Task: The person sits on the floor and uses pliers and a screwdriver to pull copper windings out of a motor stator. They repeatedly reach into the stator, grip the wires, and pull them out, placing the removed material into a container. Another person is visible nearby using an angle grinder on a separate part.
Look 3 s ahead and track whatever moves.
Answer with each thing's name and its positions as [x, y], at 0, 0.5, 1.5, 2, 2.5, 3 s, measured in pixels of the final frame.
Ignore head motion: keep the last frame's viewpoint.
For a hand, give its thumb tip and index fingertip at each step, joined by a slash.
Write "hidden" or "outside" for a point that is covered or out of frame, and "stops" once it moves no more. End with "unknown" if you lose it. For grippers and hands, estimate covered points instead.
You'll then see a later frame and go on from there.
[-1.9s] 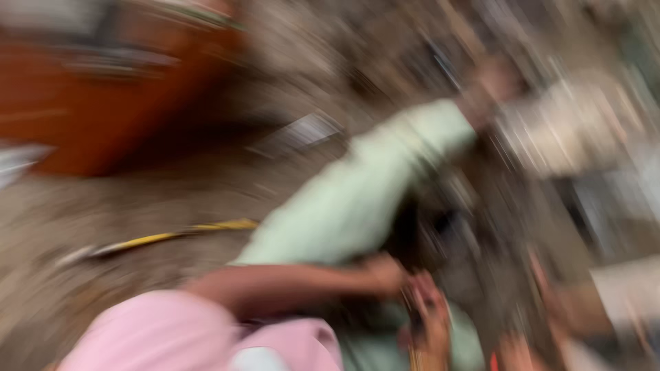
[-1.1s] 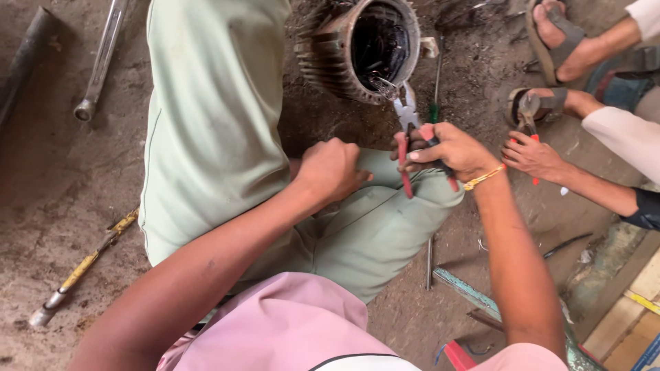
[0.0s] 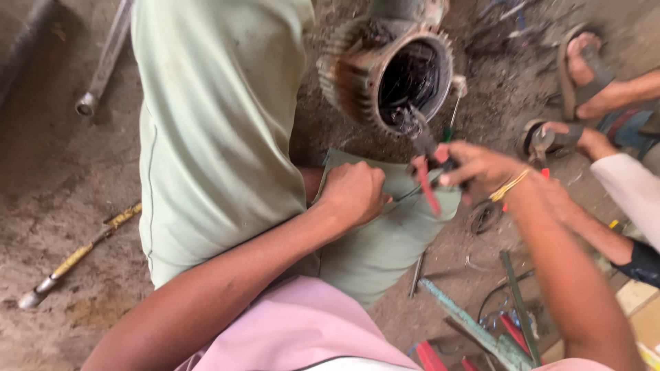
red-handled pliers: [429, 153] [420, 154] [409, 161] [376, 193] [375, 177] [373, 173]
left hand: [389, 200]/[369, 192] [383, 187]/[365, 175] [380, 142]/[400, 116] [398, 77]/[400, 70] [404, 84]/[411, 72] [414, 91]/[424, 77]
right hand: [442, 182]/[420, 165] [411, 182]/[424, 183] [410, 183]/[412, 171] [363, 212]/[367, 188] [367, 199]/[358, 162] [385, 175]/[363, 158]

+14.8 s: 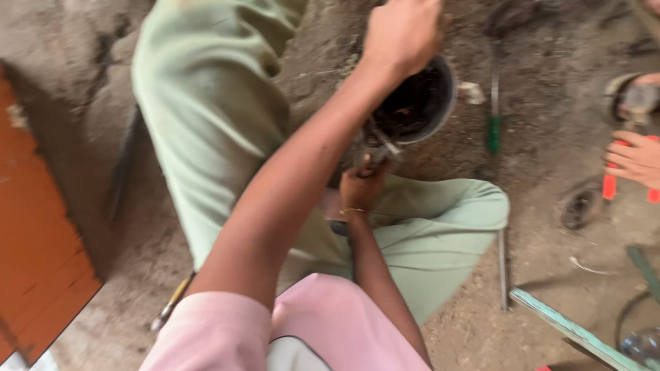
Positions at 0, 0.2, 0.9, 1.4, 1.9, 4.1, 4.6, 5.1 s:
red-handled pliers: [369, 163] [369, 163] [373, 186] [385, 204] [389, 191] [394, 176] [408, 187] [401, 195]
finned metal motor stator: [404, 93] [405, 94] [410, 109] [410, 109] [408, 107] hidden hidden [404, 93]
left hand: [447, 13]/[431, 12] [457, 12]/outside [348, 153]/[385, 116] [373, 133]/[400, 109] [395, 119]/[419, 93] unknown
right hand: [364, 155]/[385, 139] [366, 140]/[382, 139] [361, 214]/[361, 197] [379, 237]/[370, 192] [381, 225]/[367, 185] [391, 191]/[416, 179] [399, 221]/[424, 199] [402, 215]/[385, 173]

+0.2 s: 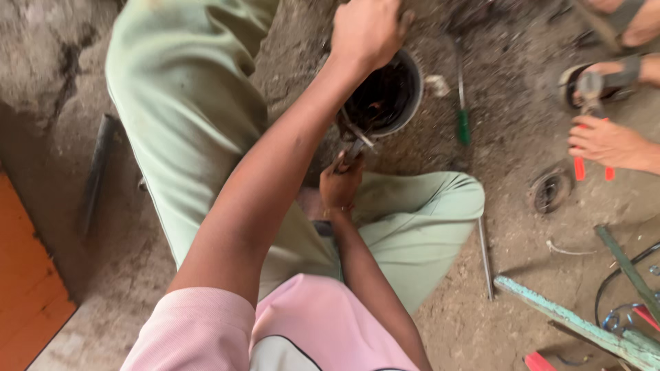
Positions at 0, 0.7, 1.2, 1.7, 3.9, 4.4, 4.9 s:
red-handled pliers: [346, 160] [353, 183] [365, 198] [367, 185] [372, 171] [387, 181] [379, 188]
left hand: [417, 11]/outside [325, 150]/[357, 112] [348, 129]/[372, 103] [367, 114]/[388, 87] unknown
right hand: [342, 138]/[357, 136] [343, 212]/[341, 194] [361, 230]/[349, 188] [362, 218]/[346, 181] [370, 186]/[393, 173] [380, 215]/[403, 192] [382, 206]/[362, 167]

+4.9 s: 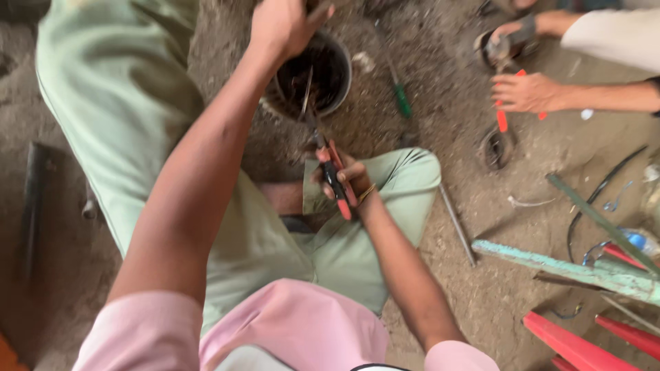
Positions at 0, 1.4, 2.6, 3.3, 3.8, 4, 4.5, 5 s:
red-handled pliers: [329, 161] [323, 144] [324, 144] [315, 144] [316, 164] [328, 151] [323, 166] [319, 161]
left hand: [339, 6]/outside [328, 134]/[338, 153] [345, 129]/[340, 148] [349, 135]/[330, 150] [331, 135]/[321, 153] [342, 142]/[331, 160] [333, 141]/[332, 157] [318, 132]/[333, 151]
right hand: [335, 176]/[309, 146] [338, 180]/[352, 154] [337, 185]/[355, 171] [324, 189]/[332, 175] [324, 204]/[324, 199] [347, 189]/[358, 168] [335, 211]/[328, 196] [330, 202]/[337, 185]

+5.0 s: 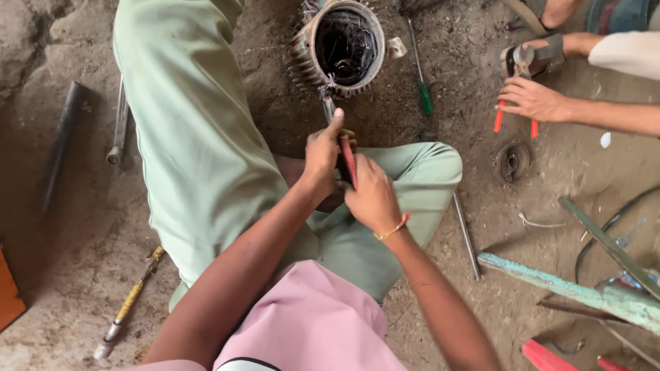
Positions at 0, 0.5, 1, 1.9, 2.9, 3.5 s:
red-handled pliers: [339, 142] [350, 161] [341, 155] [329, 178] [372, 143] [371, 124]
left hand: [342, 113]/[353, 137] [370, 146]/[348, 169] [357, 157]/[345, 165] [331, 175]/[328, 201] [334, 98]/[330, 79] [333, 93]/[330, 77]
right hand: [345, 183]/[354, 167] [354, 182]/[356, 185] [356, 165]/[361, 167] [357, 196]/[359, 189] [385, 162]/[378, 158] [390, 132]/[366, 135]

